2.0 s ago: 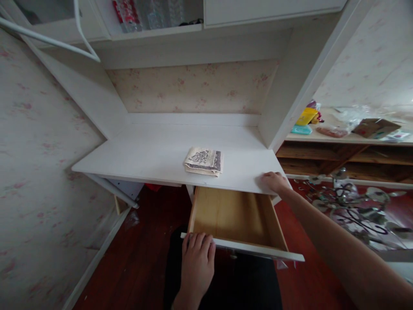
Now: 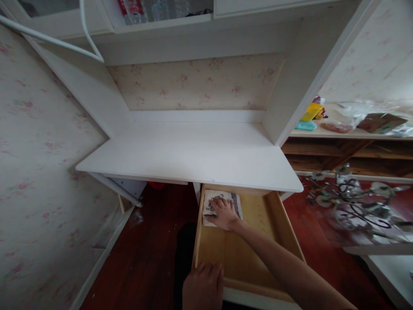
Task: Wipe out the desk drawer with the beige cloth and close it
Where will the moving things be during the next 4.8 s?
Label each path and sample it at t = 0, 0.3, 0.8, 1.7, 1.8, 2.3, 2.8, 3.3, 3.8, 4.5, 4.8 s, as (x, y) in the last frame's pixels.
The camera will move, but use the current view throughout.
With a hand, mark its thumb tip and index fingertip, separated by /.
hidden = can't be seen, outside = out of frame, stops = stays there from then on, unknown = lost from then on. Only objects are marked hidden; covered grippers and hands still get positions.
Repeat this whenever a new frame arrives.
beige patterned cloth: (222, 208) (223, 208) (251, 211) (232, 240) (223, 237) (221, 205) (251, 208) (260, 249) (220, 238) (222, 204) (219, 210)
left hand: (215, 271)/(220, 268) (214, 271)/(219, 267) (216, 268)/(219, 271) (216, 266)/(219, 270) (215, 266)/(219, 270) (214, 267)/(218, 268) (217, 266)/(218, 273) (217, 267)/(219, 271) (214, 267)/(218, 272) (213, 274)/(216, 281) (214, 274)/(216, 281)
right hand: (208, 217)/(209, 201) (210, 213)/(209, 202) (251, 216)/(245, 204) (225, 264)/(216, 239) (216, 263)/(209, 236) (214, 215)/(212, 200) (254, 220)/(248, 205) (262, 273)/(251, 247) (211, 254)/(207, 230) (218, 220)/(213, 204) (217, 215)/(214, 216)

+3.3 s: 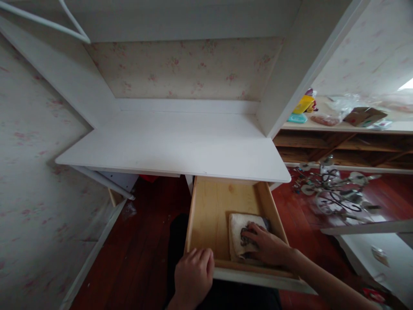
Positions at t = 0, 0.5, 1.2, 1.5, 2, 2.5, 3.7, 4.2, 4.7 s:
beige patterned cloth: (248, 236) (212, 227) (214, 195) (211, 201) (213, 193) (254, 198) (202, 238) (202, 200) (201, 198)
left hand: (207, 255)/(210, 258) (205, 255)/(208, 260) (204, 261)/(206, 268) (204, 262)/(206, 268) (204, 259)/(207, 266) (206, 260)/(207, 267) (206, 266)/(207, 273) (205, 268)/(206, 276) (206, 265)/(207, 271)
right hand: (249, 257)/(240, 234) (202, 243)/(199, 220) (210, 210)/(205, 195) (208, 206)/(205, 208) (210, 197)/(209, 198) (254, 201)/(249, 201) (202, 242)/(197, 238) (195, 194)/(196, 195) (208, 207)/(198, 197)

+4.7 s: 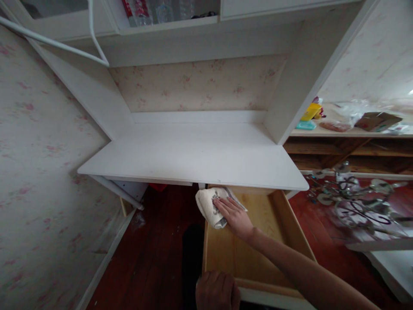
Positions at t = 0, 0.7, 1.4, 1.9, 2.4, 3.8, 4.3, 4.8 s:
beige patterned cloth: (217, 207) (266, 203) (282, 267) (218, 240) hidden (280, 231) (243, 250) (216, 205)
right hand: (225, 215)/(214, 205) (263, 206)/(257, 203) (297, 268)/(286, 266) (220, 250)/(217, 247) unknown

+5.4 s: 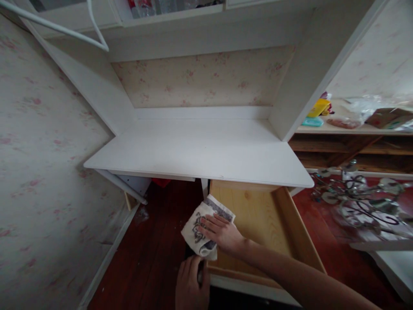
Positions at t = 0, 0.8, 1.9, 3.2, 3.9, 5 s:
beige patterned cloth: (206, 226) (201, 235) hidden (309, 242) (295, 207) (202, 259)
wooden drawer with white front: (254, 235) (256, 236) (259, 237) (262, 235) (263, 235) (258, 232)
left hand: (204, 267)/(206, 261) (189, 274)/(192, 267) (214, 258)/(215, 261) (214, 255)/(213, 259) (214, 254)/(213, 258) (190, 279)/(188, 268)
right hand: (212, 233)/(199, 227) (208, 245)/(197, 234) unknown

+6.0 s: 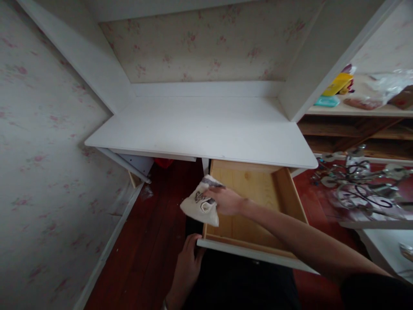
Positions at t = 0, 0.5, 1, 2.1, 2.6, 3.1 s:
beige patterned cloth: (203, 201) (250, 245) hidden (293, 208) (285, 217) (221, 195)
wooden drawer with white front: (252, 208) (253, 208) (253, 209) (254, 207) (249, 193) (258, 184)
left hand: (202, 245)/(201, 237) (201, 245)/(202, 238) (201, 244)/(200, 237) (201, 242)/(200, 235) (206, 215)/(204, 211) (204, 206)/(197, 202)
right hand: (214, 205)/(203, 199) (270, 249)/(263, 252) unknown

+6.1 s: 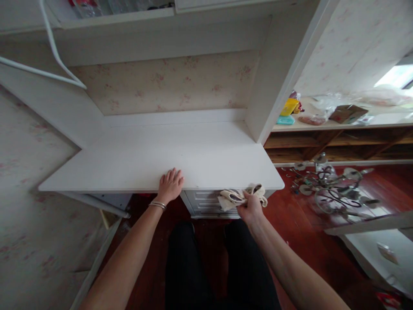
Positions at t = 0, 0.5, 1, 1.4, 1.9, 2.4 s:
beige patterned cloth: (243, 197) (188, 201) (222, 199) (249, 198) (189, 200) hidden
right hand: (239, 192)/(239, 184) (188, 192)/(187, 186) unknown

